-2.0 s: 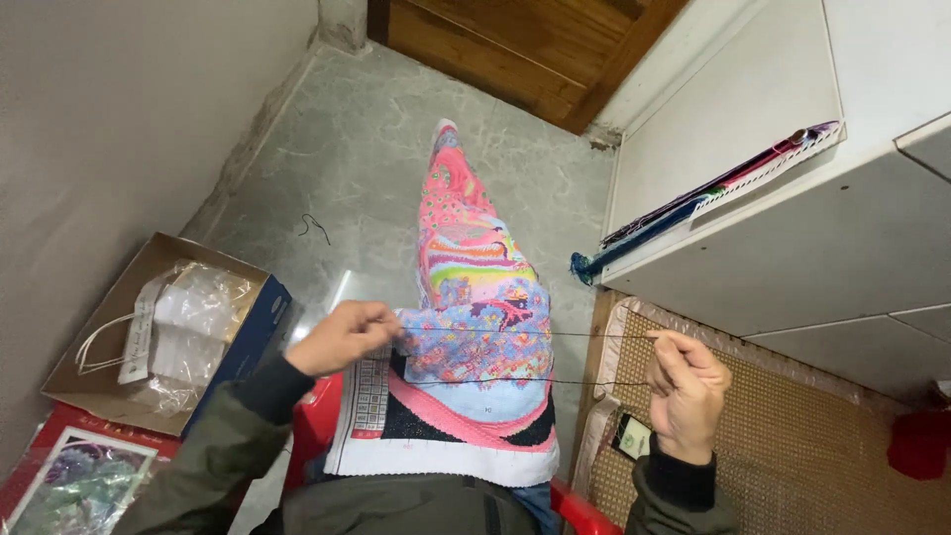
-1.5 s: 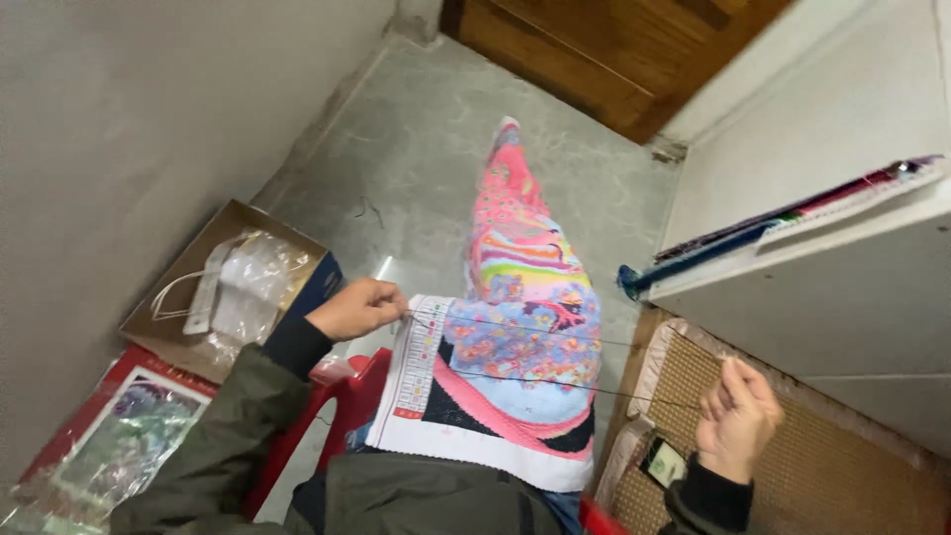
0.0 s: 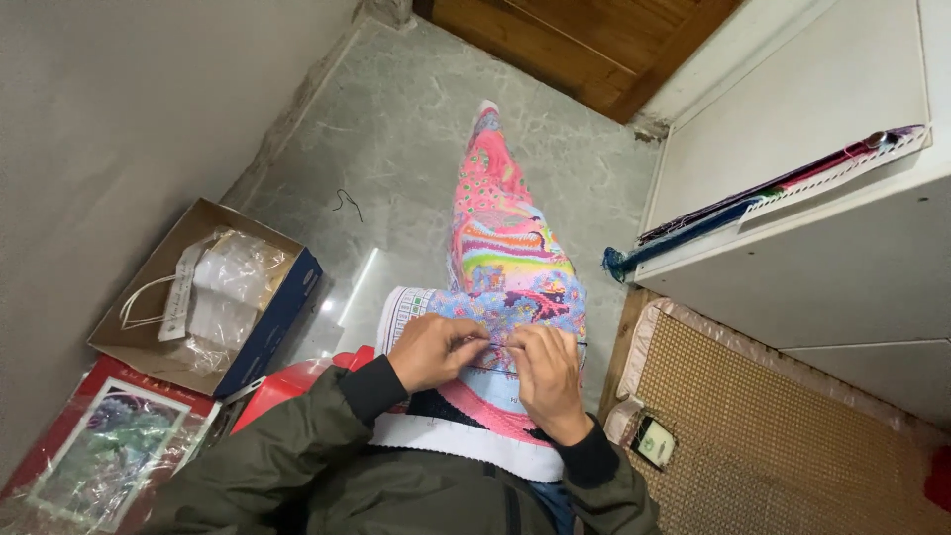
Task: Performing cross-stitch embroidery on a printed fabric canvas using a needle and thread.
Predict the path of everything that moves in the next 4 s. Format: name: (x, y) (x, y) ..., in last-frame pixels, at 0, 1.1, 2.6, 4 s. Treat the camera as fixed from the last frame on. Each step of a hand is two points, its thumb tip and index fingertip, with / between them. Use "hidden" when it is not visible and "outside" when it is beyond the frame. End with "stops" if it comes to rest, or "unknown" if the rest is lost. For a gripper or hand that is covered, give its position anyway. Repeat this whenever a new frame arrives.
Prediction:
black embroidery thread: (498, 345) (523, 353) (550, 342) (552, 343)
left hand: (480, 342)/(490, 339) (507, 363)/(518, 349) (480, 326)/(510, 308) (504, 299)/(515, 317)
right hand: (512, 348)/(509, 348) (537, 352)/(532, 357) (574, 350)/(575, 336) (524, 368)/(513, 369)

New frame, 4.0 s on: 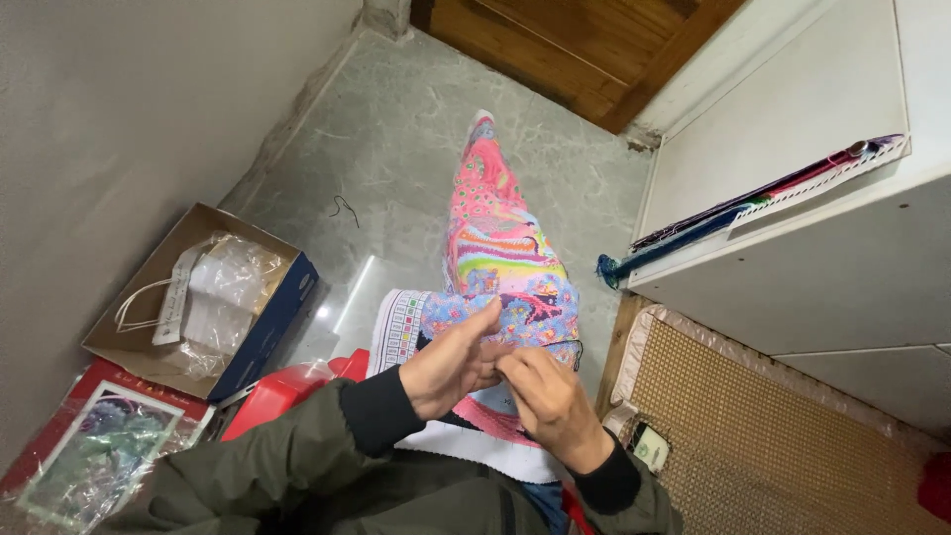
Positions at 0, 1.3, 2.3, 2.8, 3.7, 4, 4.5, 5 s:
black embroidery thread: (542, 345) (542, 324) (518, 318) (496, 316) (458, 303) (460, 303) (491, 307) (493, 310)
left hand: (496, 301)/(508, 320) (524, 341)/(536, 317) (479, 319)/(476, 326) (414, 320)/(405, 328) (268, 230)/(269, 235) (204, 204)/(214, 217) (273, 163)/(276, 174) (423, 209)/(418, 214)
right hand: (515, 369)/(504, 371) (553, 321)/(548, 323) (564, 302)/(553, 305) (573, 297)/(562, 301) (576, 372)/(583, 339) (578, 365)/(572, 364) (471, 374)/(457, 351) (467, 387)/(469, 383)

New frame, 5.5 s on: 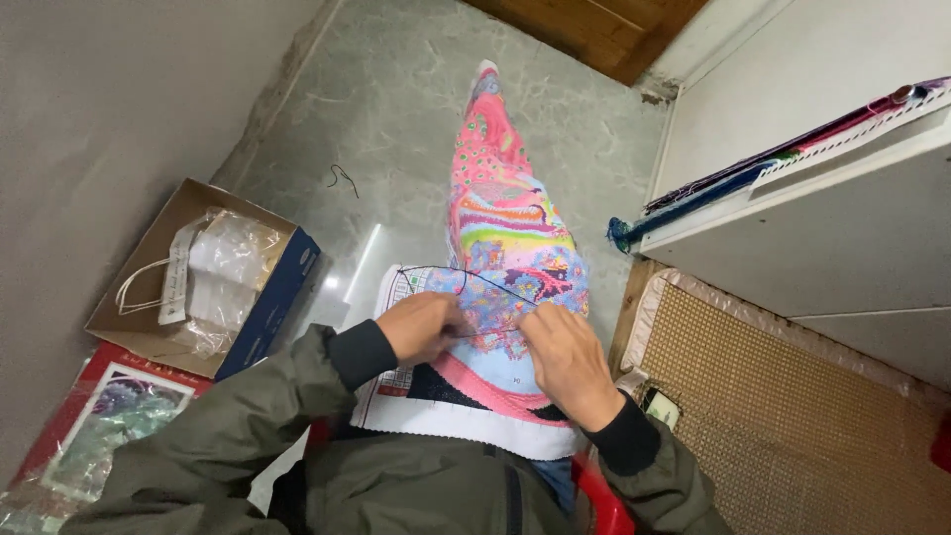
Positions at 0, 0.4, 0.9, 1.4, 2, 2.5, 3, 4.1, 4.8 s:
black embroidery thread: (493, 284) (499, 288) (514, 287) (439, 270) (496, 253) (505, 286) (531, 297) (516, 300) (525, 328)
left hand: (454, 340)/(459, 336) (444, 341)/(447, 339) (470, 305)/(456, 311) (440, 145)/(439, 142) (493, 259)/(492, 256) (447, 215)/(448, 212) (440, 237)/(435, 246) (486, 292)/(487, 287) (465, 283)/(464, 281)
right hand: (530, 333)/(522, 333) (553, 327)/(543, 310) (445, 336)/(430, 333) (416, 369)/(403, 358) (470, 274)/(469, 273) (563, 378)/(564, 376) (641, 362)/(661, 340) (524, 337)/(520, 343) (566, 368)/(564, 369)

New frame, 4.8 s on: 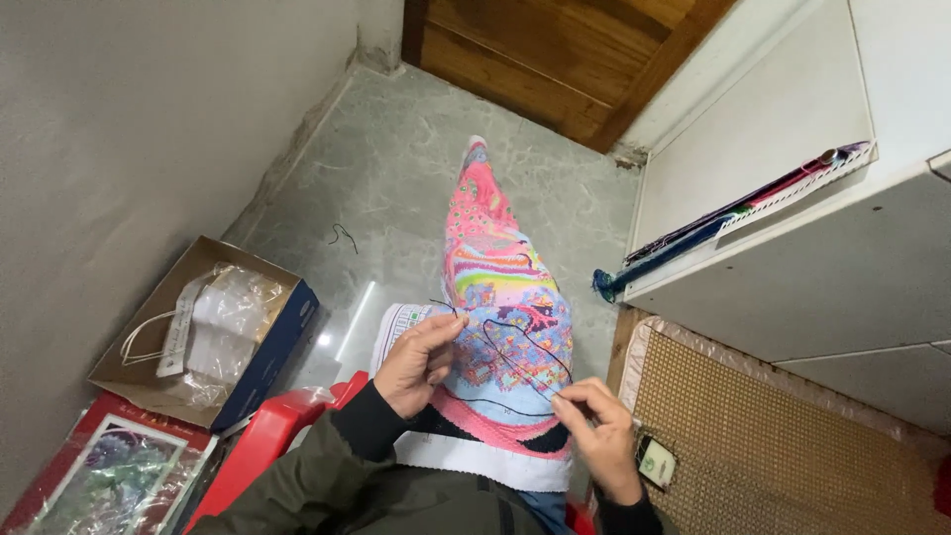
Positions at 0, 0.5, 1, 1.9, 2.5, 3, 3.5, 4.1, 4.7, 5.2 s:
black embroidery thread: (517, 364) (511, 354) (551, 377) (560, 376) (550, 379) (503, 382) (508, 391) stops
left hand: (461, 323)/(460, 322) (435, 341)/(428, 347) (539, 389)/(553, 375) (529, 394)/(531, 402) (490, 383)/(488, 394) (482, 381)/(475, 397) (484, 390)/(483, 401) (481, 380)/(479, 393) (474, 387)/(482, 392) (470, 384)/(479, 391)
right hand: (556, 401)/(555, 403) (585, 388)/(584, 393) (560, 387)/(564, 398) (598, 375)/(597, 381) (603, 386)/(598, 382) (506, 394)/(502, 378) (515, 399)/(508, 388) (524, 400)/(521, 403) (517, 404)/(513, 403) (520, 398)/(513, 394)

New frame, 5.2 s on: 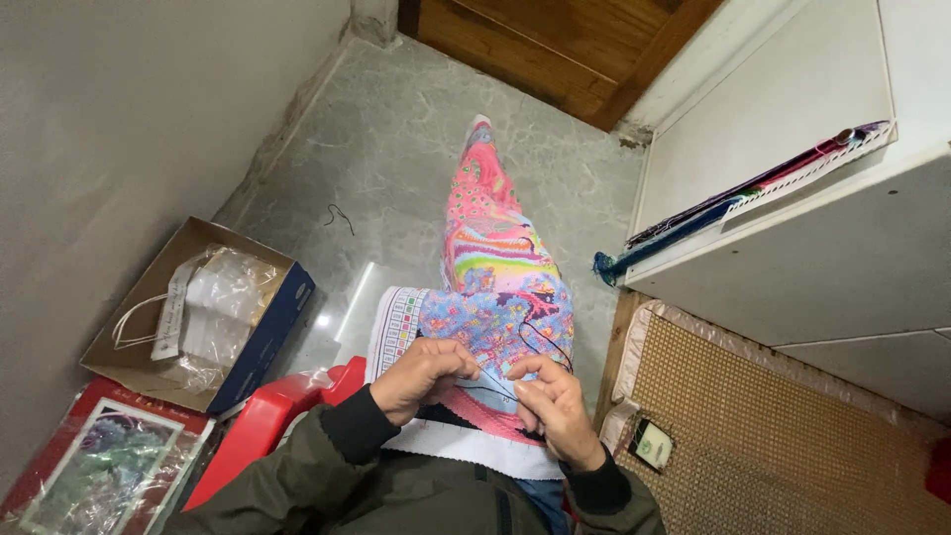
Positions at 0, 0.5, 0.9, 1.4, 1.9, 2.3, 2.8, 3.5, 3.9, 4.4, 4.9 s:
black embroidery thread: (502, 379) (496, 381) (491, 378) (539, 344) (539, 346) (510, 377) (532, 349) (526, 354) (536, 350) (543, 353) (530, 349)
left hand: (466, 369)/(475, 376) (466, 365)/(475, 372) (432, 342)/(434, 352) (504, 387)/(510, 389) (483, 389)/(488, 398) (450, 364)/(442, 378) (512, 385)/(510, 394) (430, 321)/(431, 328) (406, 295)/(418, 285) (444, 339)/(458, 317) (383, 283)/(401, 261)
right hand: (517, 384)/(509, 379) (505, 394)/(502, 397) (511, 392)/(507, 398) (510, 391)/(503, 390) (512, 391)/(508, 392) (528, 384)/(525, 391) (518, 384)/(513, 387) (589, 373)/(588, 368) (646, 370)/(643, 368) (643, 371)/(640, 366) (635, 371)/(632, 370)

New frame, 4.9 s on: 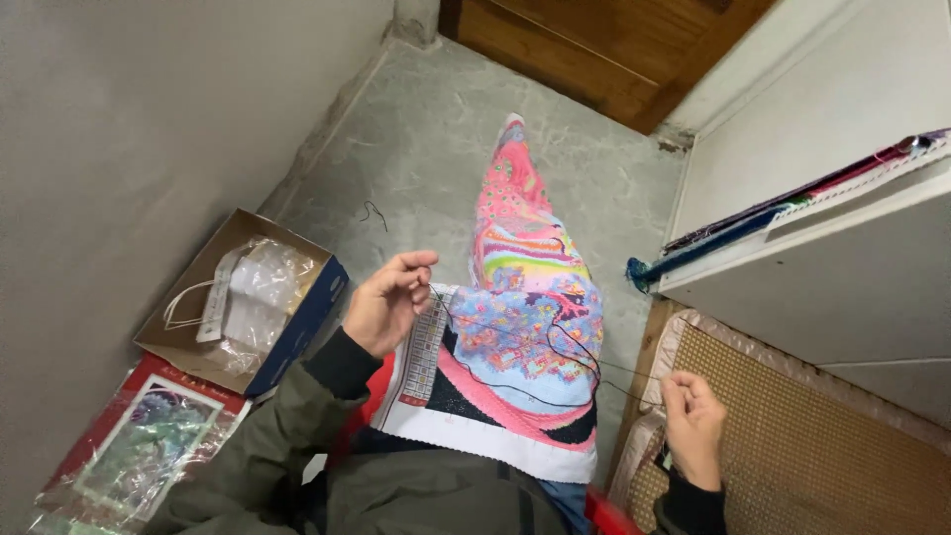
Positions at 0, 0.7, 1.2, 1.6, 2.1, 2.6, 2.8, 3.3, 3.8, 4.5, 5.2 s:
black embroidery thread: (557, 354) (560, 352) (582, 367) (593, 365) (595, 365) (596, 360) (597, 359) (599, 358) (593, 365) (581, 371) (574, 357)
left hand: (414, 280)/(433, 259) (429, 274)/(438, 261) (534, 354)/(542, 341) (547, 377)/(556, 354) (554, 367)/(551, 362) (575, 367)/(553, 361) (586, 369)/(554, 361) (581, 357)/(565, 359) (552, 385)/(543, 376) (501, 385)/(497, 390) (481, 358)/(490, 345)
right hand: (666, 382)/(663, 381) (656, 385)/(651, 386) (661, 376)/(655, 380) (667, 372)/(660, 375) (665, 368)/(660, 370) (665, 369)/(659, 373) (660, 371)/(655, 373) (657, 376)/(652, 380) (679, 370)/(671, 371) (651, 365)/(646, 367) (664, 369)/(661, 372)

